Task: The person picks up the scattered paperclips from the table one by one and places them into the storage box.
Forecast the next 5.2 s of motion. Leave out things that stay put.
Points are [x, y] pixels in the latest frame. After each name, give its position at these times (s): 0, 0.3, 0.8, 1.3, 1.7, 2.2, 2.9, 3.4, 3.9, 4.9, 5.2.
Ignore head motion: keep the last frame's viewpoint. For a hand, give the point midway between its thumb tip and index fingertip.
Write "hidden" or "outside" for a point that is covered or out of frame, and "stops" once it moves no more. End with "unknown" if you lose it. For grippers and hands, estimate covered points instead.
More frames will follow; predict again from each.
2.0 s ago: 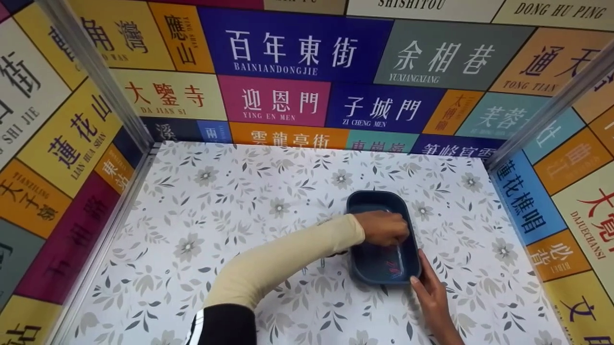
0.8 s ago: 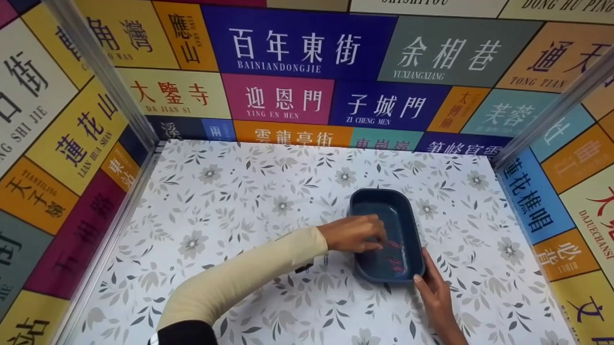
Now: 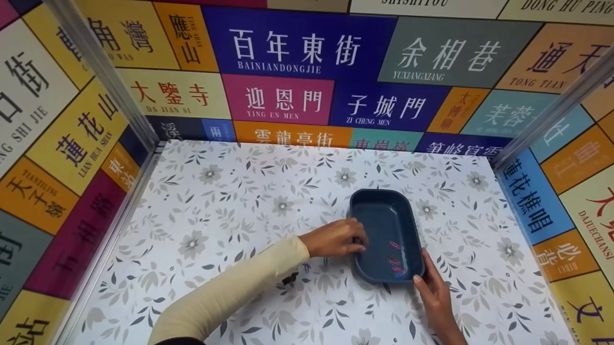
red paperclip: hidden hidden hidden hidden hidden [326, 245] [326, 245] [326, 245] [329, 240] [354, 227] [363, 224]
left hand: [371, 244] [364, 240] [346, 237] [338, 244] [333, 246] [331, 244] [329, 238] [330, 239] [338, 230] [359, 218] [367, 216]

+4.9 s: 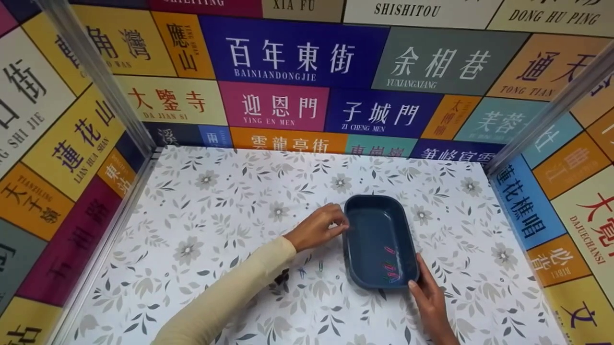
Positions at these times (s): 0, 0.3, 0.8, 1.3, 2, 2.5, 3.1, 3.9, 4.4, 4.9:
red paperclip: [349, 233] [358, 230] [375, 226] [381, 231] [393, 234] hidden hidden hidden hidden [377, 242]
left hand: [354, 224] [362, 222] [378, 218] [383, 224] [394, 227] [405, 230] [402, 234] [393, 212] [391, 206] [380, 217]

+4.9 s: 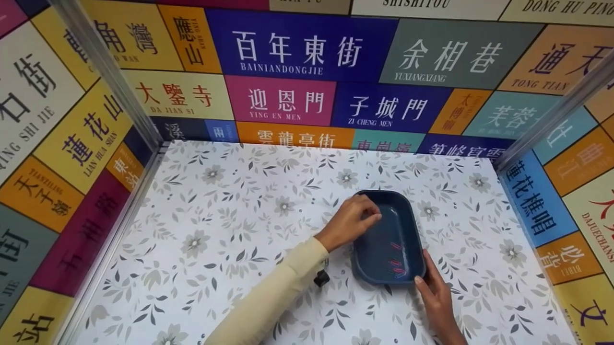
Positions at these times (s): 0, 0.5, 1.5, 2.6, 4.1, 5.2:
left hand: [386, 212] [374, 222] [351, 238] [341, 258] [332, 256] [334, 242]

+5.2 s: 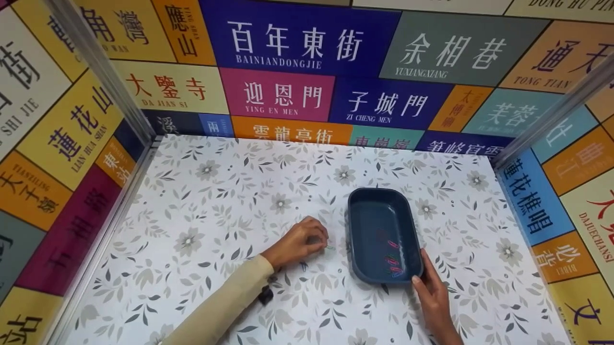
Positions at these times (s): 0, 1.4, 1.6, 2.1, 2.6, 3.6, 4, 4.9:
green paperclip: [326, 249] [361, 224] [365, 222] [370, 211] [385, 211] [392, 215] [390, 217] hidden
left hand: [332, 241] [364, 216] [367, 214] [373, 204] [388, 205] [392, 206] [393, 208] [395, 212]

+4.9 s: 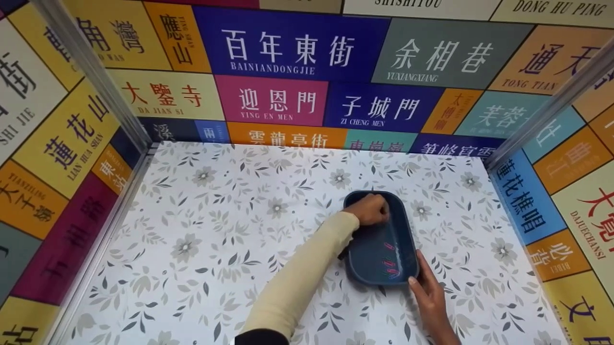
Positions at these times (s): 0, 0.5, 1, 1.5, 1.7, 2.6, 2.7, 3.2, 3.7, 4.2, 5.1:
left hand: [390, 214] [396, 207] [390, 208] [383, 210] [379, 214] [348, 235] [344, 238] [330, 247] [323, 251] [313, 253] [306, 261]

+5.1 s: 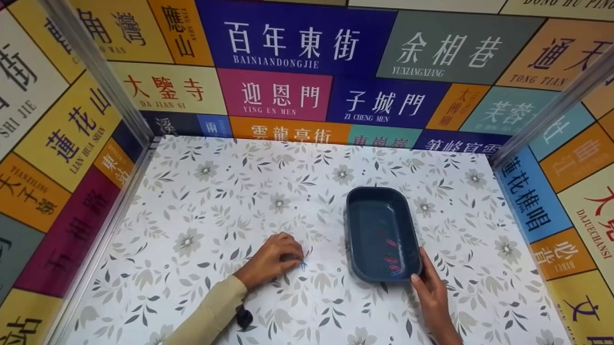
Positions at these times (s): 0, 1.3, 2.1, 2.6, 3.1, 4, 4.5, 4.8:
blue paperclip: [302, 265] [303, 265] [306, 263] [313, 258] [326, 252] [348, 237] [363, 229] [369, 224]
left hand: [308, 257] [308, 259] [309, 256] [315, 251] [328, 246] [350, 230] [364, 222] [369, 218]

